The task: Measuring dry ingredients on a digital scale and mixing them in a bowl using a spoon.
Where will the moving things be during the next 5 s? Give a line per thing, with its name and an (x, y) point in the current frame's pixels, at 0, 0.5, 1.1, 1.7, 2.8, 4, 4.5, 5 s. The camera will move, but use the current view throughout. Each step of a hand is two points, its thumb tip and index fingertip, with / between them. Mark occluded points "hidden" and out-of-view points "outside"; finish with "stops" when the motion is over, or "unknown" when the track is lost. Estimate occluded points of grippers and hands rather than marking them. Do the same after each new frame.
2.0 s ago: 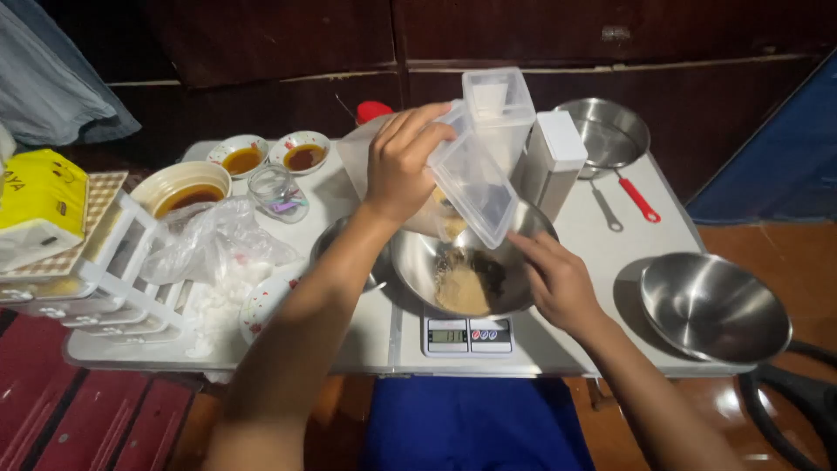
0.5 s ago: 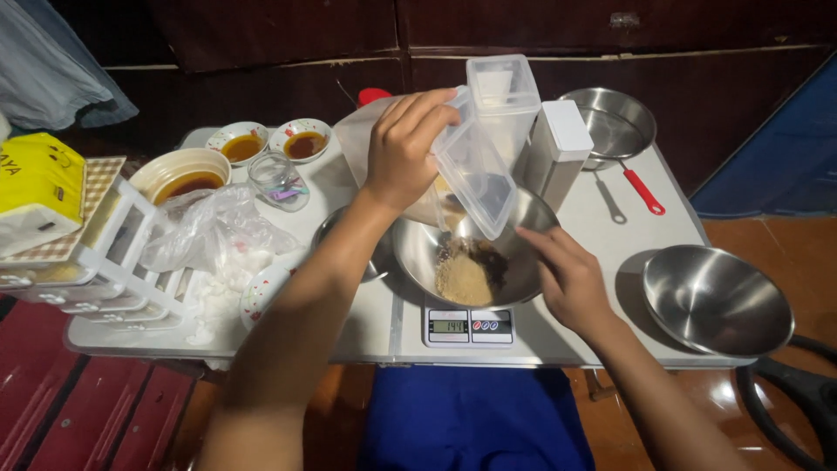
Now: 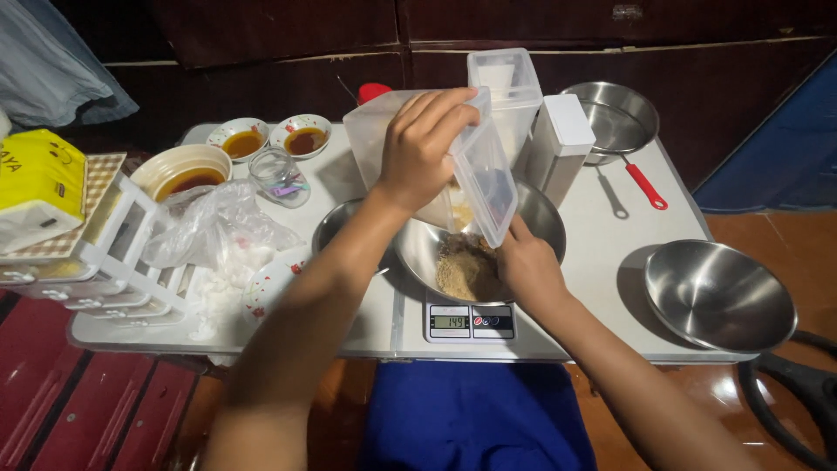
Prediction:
clear lidded container of brown sugar: (438, 164) (445, 170) (433, 157) (441, 166) (414, 151) (434, 157) (391, 149) (408, 153)
metal spoon: hidden hidden hidden hidden (508, 238) (499, 237) (525, 222) (510, 229)
left hand: (439, 127)/(471, 123) (441, 121)/(475, 130) (433, 106)/(455, 116) (448, 110)/(469, 122) (383, 120)/(413, 106) (439, 117)/(450, 112) (357, 112)/(365, 89) (386, 111)/(387, 94)
right hand: (514, 254)/(492, 214) (494, 244)/(470, 216) (554, 256)/(524, 229) (518, 245)/(504, 227) (579, 284)/(548, 254) (553, 276)/(516, 242) (580, 272)/(550, 239) (575, 258)/(534, 234)

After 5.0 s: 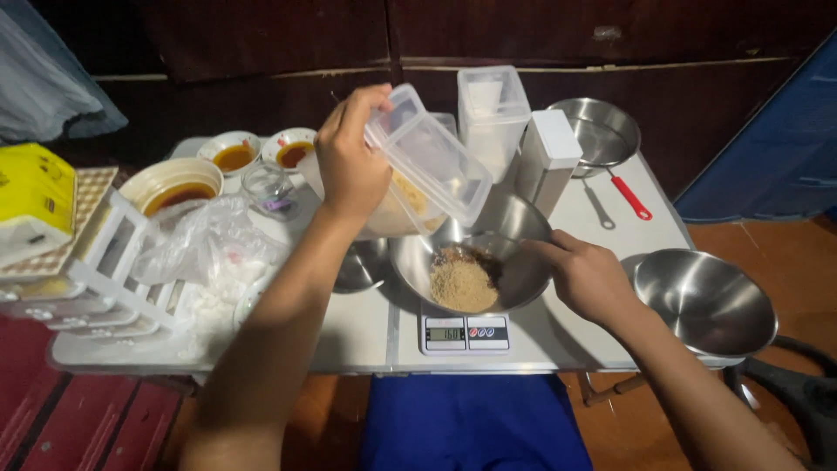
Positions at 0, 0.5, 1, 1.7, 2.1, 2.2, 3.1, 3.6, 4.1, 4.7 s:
clear lidded container of brown sugar: (405, 165) (395, 168) (344, 260) (357, 322) (362, 331) (363, 335) (358, 325) (364, 325) stops
metal spoon: (504, 239) (517, 242) (527, 237) (527, 247) (529, 246) (529, 246) (518, 233) (533, 234) (546, 269) (538, 265)
left hand: (384, 124)/(386, 108) (376, 108)/(354, 112) (304, 204)/(254, 204) (313, 295)/(295, 296) (313, 292)/(299, 287) (315, 295)/(302, 282) (335, 312)/(308, 317) (319, 322)/(317, 292) (321, 323)/(319, 287) (334, 329)/(321, 302)
right hand: (567, 267)/(526, 243) (560, 251)/(543, 252) (578, 257)/(552, 240) (564, 258)/(550, 251) (567, 260)/(554, 252) (569, 261)/(555, 252) (571, 242)/(542, 235) (575, 261)/(560, 245) (560, 321)/(557, 291) (572, 286)/(559, 276)

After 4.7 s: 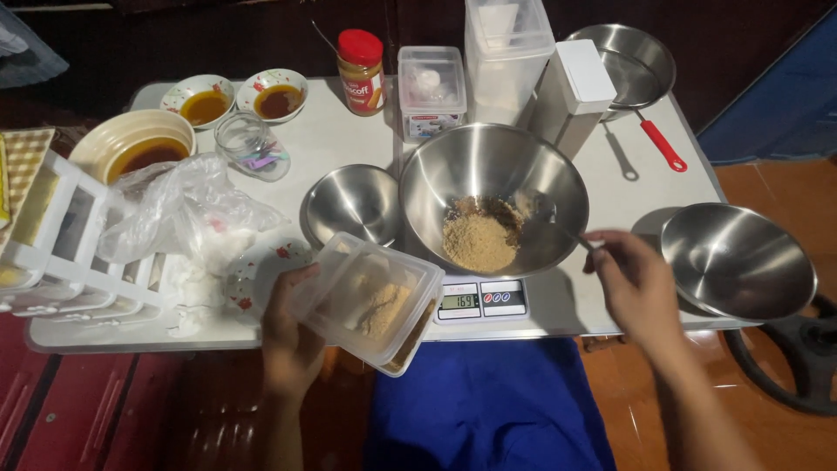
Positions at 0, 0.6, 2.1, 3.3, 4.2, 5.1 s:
left hand: (336, 303)/(319, 275) (334, 299)/(323, 277) (328, 298)/(320, 275) (313, 309)/(308, 274) (305, 309)/(313, 290) (298, 314)/(310, 292)
right hand: (600, 251)/(585, 239) (572, 225)/(587, 227) (455, 360)/(480, 309) (383, 379)/(437, 302) (393, 369)/(446, 288) (377, 390)/(436, 293)

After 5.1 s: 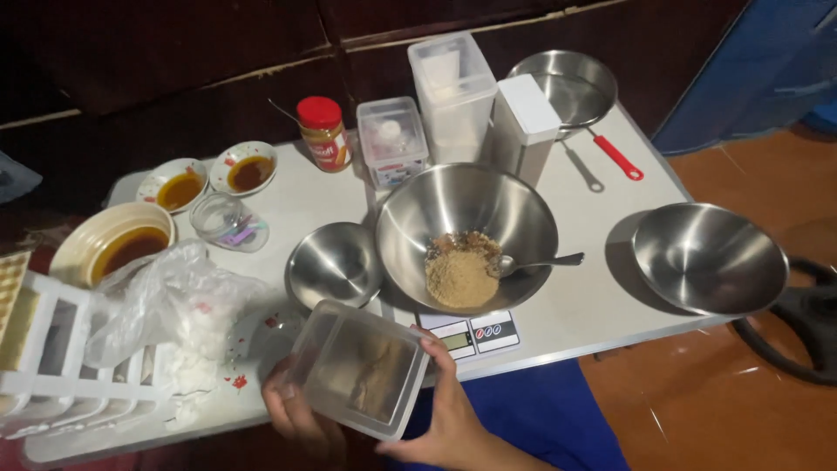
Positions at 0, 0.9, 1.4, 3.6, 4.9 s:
clear lidded container of brown sugar: (358, 370) (392, 407) (435, 416) (303, 179) (296, 184)
metal spoon: (535, 264) (535, 264) (535, 264) (535, 264) (479, 278)
left hand: (289, 388)/(299, 362) (279, 364)/(298, 343) (364, 397)/(342, 350) (308, 203)/(310, 136) (421, 287)/(391, 236)
right hand: (379, 451)/(423, 341) (489, 454)/(470, 345) (507, 407)/(511, 373) (576, 357)/(556, 339) (542, 261)/(541, 268)

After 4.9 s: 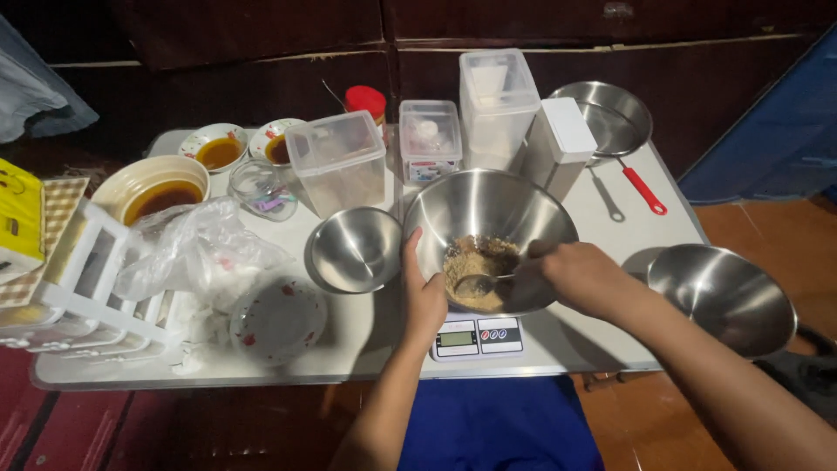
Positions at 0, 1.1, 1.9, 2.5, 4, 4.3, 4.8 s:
metal spoon: (494, 280) (534, 229) (513, 234) (488, 254) (519, 271) (497, 269) (497, 279)
large steel mixing bowl: (489, 241) (492, 246) (492, 247) (493, 249) (503, 264) stops
right hand: (557, 273)/(555, 280) (578, 230)/(575, 237) (539, 243)/(539, 248) (514, 250)/(505, 255) (542, 274)/(526, 281) (533, 265)/(517, 271) (546, 258)/(528, 261)

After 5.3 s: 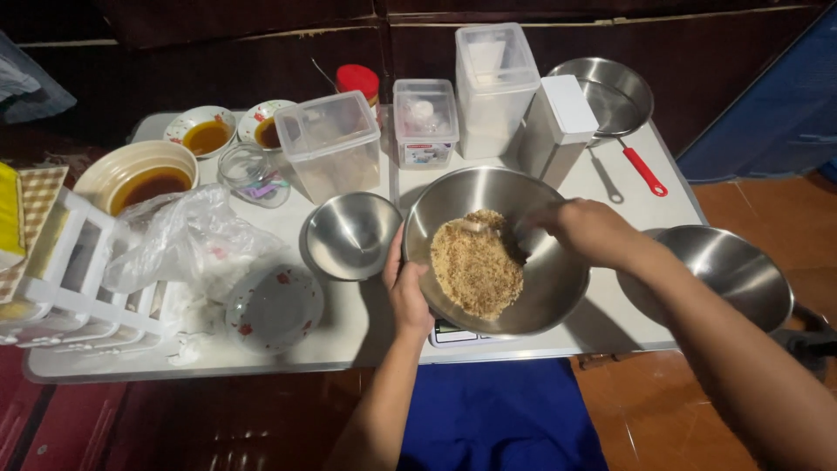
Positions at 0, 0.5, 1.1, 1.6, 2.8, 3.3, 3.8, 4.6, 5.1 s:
metal spoon: (507, 226) (489, 265) (512, 273) (516, 271) (525, 257) (499, 237) (519, 226) (527, 229) (496, 262)
large steel mixing bowl: (496, 251) (501, 258) (500, 257) (503, 263) (498, 263) (496, 265) (493, 261) (496, 266) (496, 268)
right hand: (549, 235)/(525, 231) (535, 262)/(518, 268) (545, 281)/(517, 282) (553, 256)/(538, 261) (559, 242)/(558, 247) (551, 254)/(549, 260) (573, 248)/(563, 248) (573, 231)/(565, 236) (540, 273)/(505, 266)

